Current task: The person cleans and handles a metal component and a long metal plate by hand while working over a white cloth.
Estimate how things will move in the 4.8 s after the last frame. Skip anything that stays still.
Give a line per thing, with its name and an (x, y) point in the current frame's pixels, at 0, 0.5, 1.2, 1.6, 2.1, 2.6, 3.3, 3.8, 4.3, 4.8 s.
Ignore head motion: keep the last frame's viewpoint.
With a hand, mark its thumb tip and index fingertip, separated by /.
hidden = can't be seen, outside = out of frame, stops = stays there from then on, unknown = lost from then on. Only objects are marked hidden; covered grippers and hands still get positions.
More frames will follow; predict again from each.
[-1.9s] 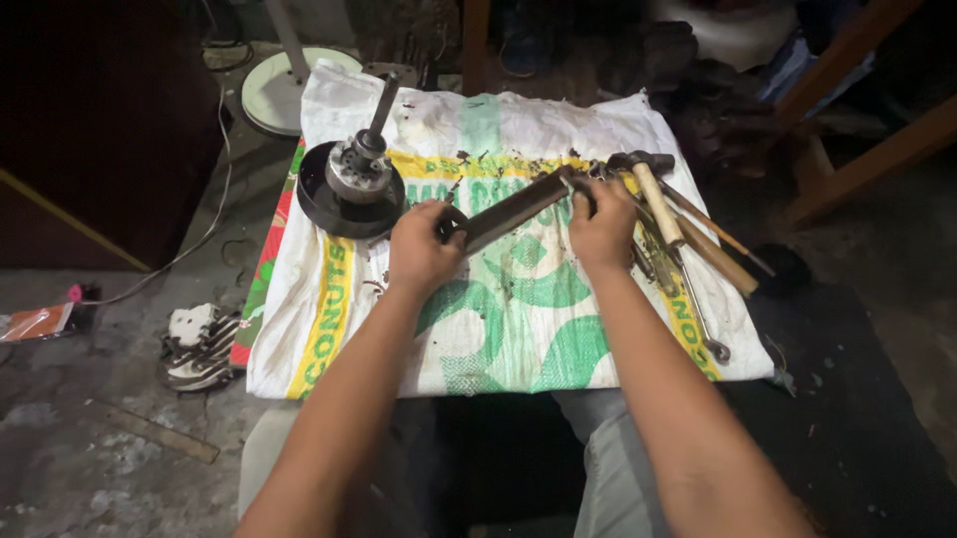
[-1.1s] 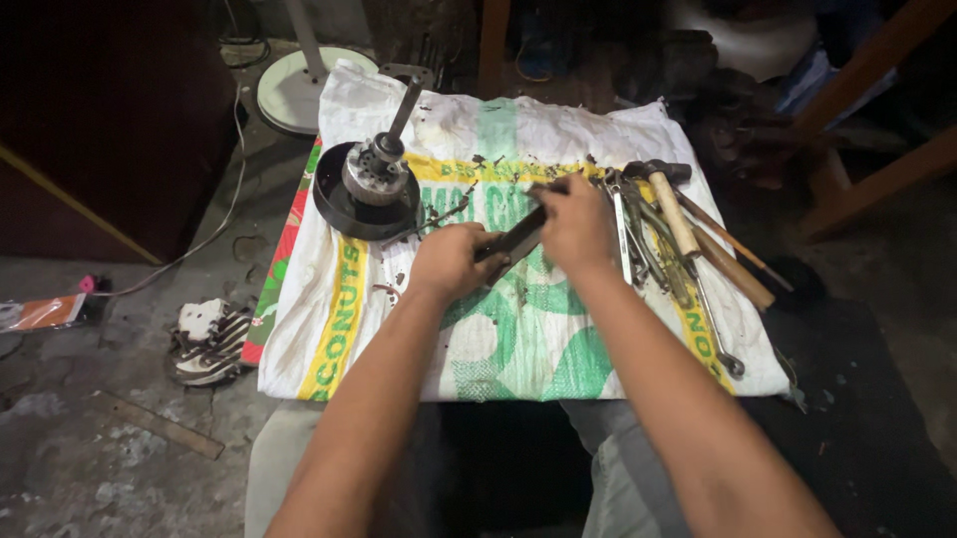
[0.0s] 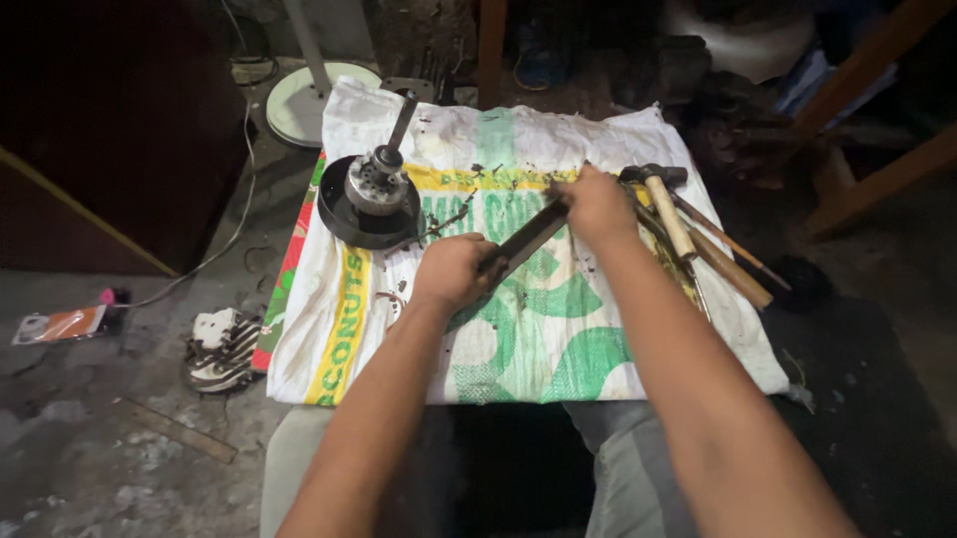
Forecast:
small dark sandpaper strip: (562, 190) (532, 216) (519, 224) (579, 183) (529, 218) (550, 207) (565, 203) (541, 210) (549, 209) (535, 207)
left hand: (501, 263)/(495, 260) (500, 264)/(498, 257) (507, 264)/(495, 259) (502, 260)/(498, 255) (496, 261)/(496, 255) (500, 259)/(494, 254) (490, 260)/(481, 248) (485, 259)/(477, 249) stops
right hand: (558, 195)/(551, 190) (539, 234)/(523, 218) (533, 246)/(514, 229) (588, 198)/(575, 183) (530, 244)/(515, 230) (555, 230)/(542, 206) (572, 226)/(567, 206) (541, 243)/(538, 212) (547, 234)/(552, 211) (524, 242)/(535, 212)

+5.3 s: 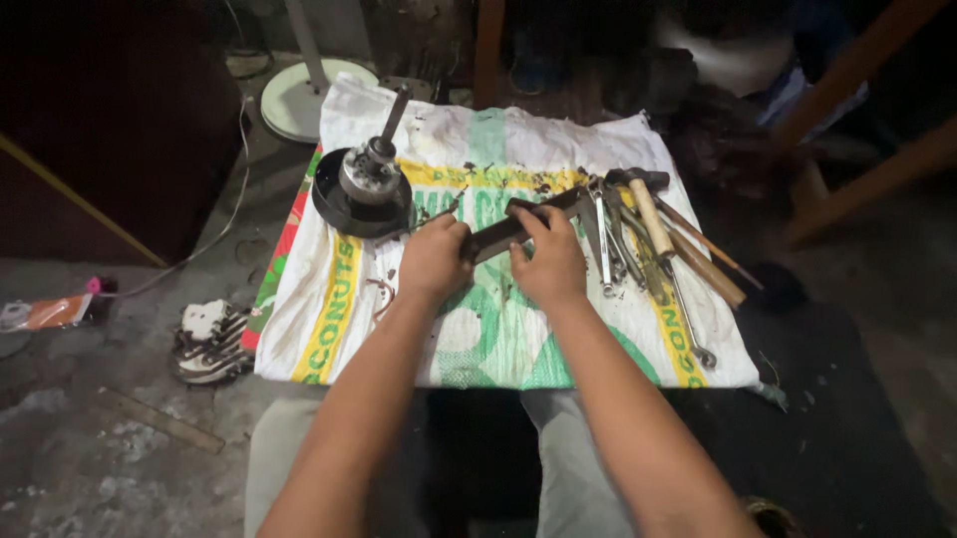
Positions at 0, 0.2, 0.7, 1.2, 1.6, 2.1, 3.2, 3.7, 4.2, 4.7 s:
small dark sandpaper strip: (525, 208) (496, 219) (492, 219) (483, 251) (484, 252) (583, 191) (569, 201) (562, 198) (552, 206) (485, 244)
left hand: (470, 246)/(464, 240) (469, 255)/(464, 240) (470, 252)/(462, 239) (460, 245)/(454, 210) (468, 258)/(455, 218) (470, 267)/(473, 232) (479, 253)/(467, 236) (467, 254)/(483, 240) (485, 257)/(468, 225) (475, 256)/(466, 239)
right hand: (509, 245)/(511, 206) (494, 259)/(485, 224) (485, 254)/(496, 220) (482, 268)/(476, 236) (483, 270)/(475, 235) (568, 210)/(563, 185) (570, 230)/(546, 204) (560, 222)/(552, 200) (549, 223)/(543, 204) (493, 249)/(486, 242)

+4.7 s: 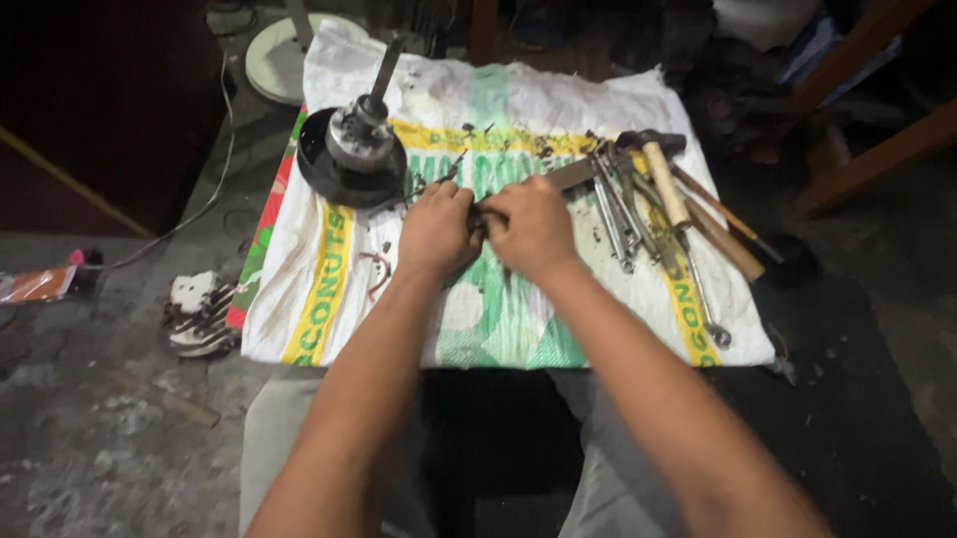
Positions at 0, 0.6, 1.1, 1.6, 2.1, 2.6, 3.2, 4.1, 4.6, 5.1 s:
small dark sandpaper strip: (486, 214) (526, 192) (521, 191) (538, 193) (524, 183) (483, 214) (477, 211) (567, 161) (538, 179) (566, 168)
left hand: (476, 226)/(466, 209) (481, 233)/(464, 207) (480, 235)/(465, 210) (479, 235)/(461, 208) (486, 232)/(461, 208) (479, 233)/(458, 179) (474, 221)/(461, 177) (494, 232)/(460, 186) (492, 233)/(457, 192) (496, 235)/(459, 217)
right hand: (495, 219)/(488, 211) (532, 201)/(522, 195) (539, 203)/(522, 195) (551, 202)/(531, 186) (532, 201)/(522, 185) (506, 227)/(491, 213) (496, 240)/(474, 222) (583, 187)/(560, 164) (554, 201)/(531, 181) (568, 194)/(563, 167)

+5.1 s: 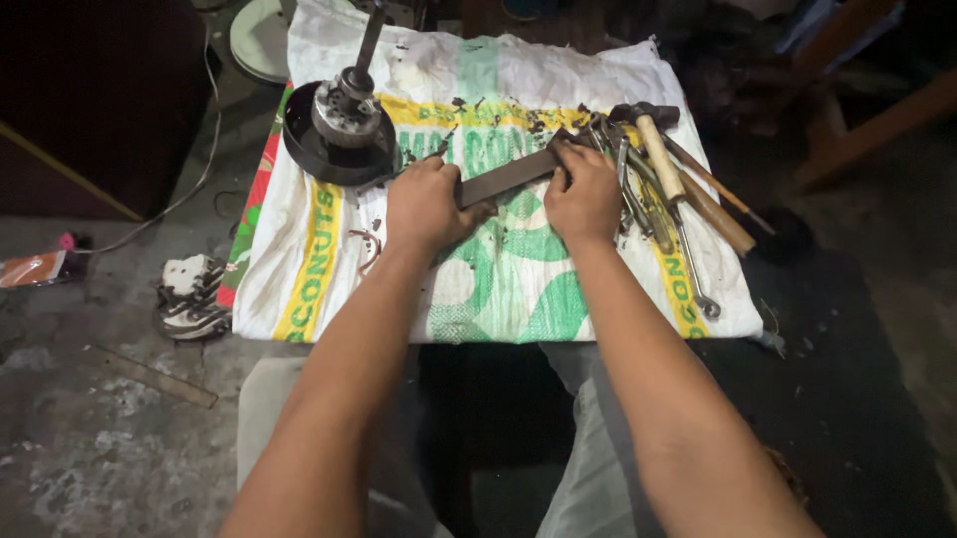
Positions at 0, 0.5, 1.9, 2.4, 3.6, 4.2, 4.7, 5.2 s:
long dark metal plate: (508, 176) (509, 173) (515, 162) (514, 159) (521, 156) stops
small dark sandpaper strip: (561, 143) (564, 142) (570, 135) (548, 134) (543, 130) (549, 118) (536, 125) (566, 109)
left hand: (491, 213)/(453, 195) (487, 212)/(444, 183) (496, 198)/(476, 171) (494, 197)/(474, 176) (497, 189)/(478, 165) (497, 192)/(481, 171) stops
right hand: (563, 170)/(558, 142) (560, 173)/(559, 142) (561, 183)/(561, 141) (539, 177)/(535, 143) (518, 191)/(521, 146) (524, 192)/(536, 156) (513, 194)/(518, 151) (527, 168)/(537, 130)

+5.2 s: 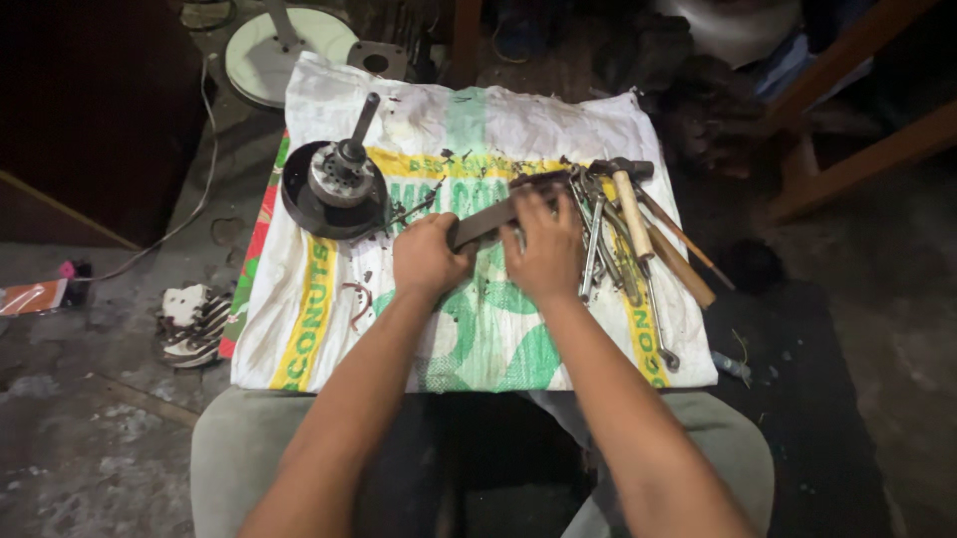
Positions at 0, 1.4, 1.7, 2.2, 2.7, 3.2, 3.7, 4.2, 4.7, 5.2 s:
small dark sandpaper strip: (540, 179) (513, 194) (517, 196) (562, 188) (541, 193) (542, 190) (538, 191) (518, 194) (539, 185) (546, 179)
left hand: (473, 249)/(457, 232) (474, 250)/(458, 234) (474, 251)/(457, 233) (475, 249)/(455, 236) (478, 242)/(452, 227) (480, 240)/(458, 223) (481, 242)/(456, 223) (476, 250)/(451, 229) (451, 260)/(451, 223) (456, 261)/(450, 227)
right hand: (505, 230)/(513, 196) (501, 240)/(510, 213) (499, 239)/(503, 214) (517, 219)/(533, 193) (520, 233)/(518, 200) (517, 232)/(518, 197) (515, 237)/(516, 200) (539, 239)/(511, 202) (556, 229)/(536, 190) (556, 236)/(543, 190)

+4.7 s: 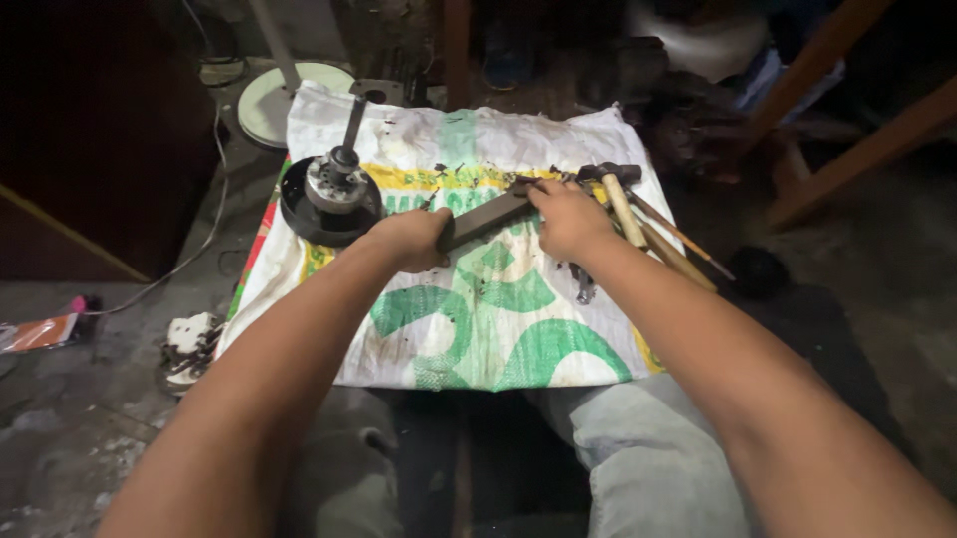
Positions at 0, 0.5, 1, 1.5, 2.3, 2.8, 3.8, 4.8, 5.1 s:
small dark sandpaper strip: (528, 185) (534, 179) (538, 174) (527, 190) (515, 187) (512, 188) (484, 242) (494, 240) (510, 218)
left hand: (442, 265)/(442, 229) (447, 265)/(441, 233) (448, 259)/(442, 232) (447, 255)/(441, 237) (452, 251)/(435, 227) (476, 235)/(439, 231) (466, 248)/(441, 232) (471, 245)/(444, 232) (472, 243)/(444, 232)
right hand: (547, 229)/(525, 191) (547, 235)/(532, 190) (543, 234)/(531, 182) (532, 240)/(510, 196) (518, 258)/(512, 194) (502, 239)/(508, 192) (476, 243)/(487, 213) (488, 240)/(491, 218) (516, 230)/(520, 216)

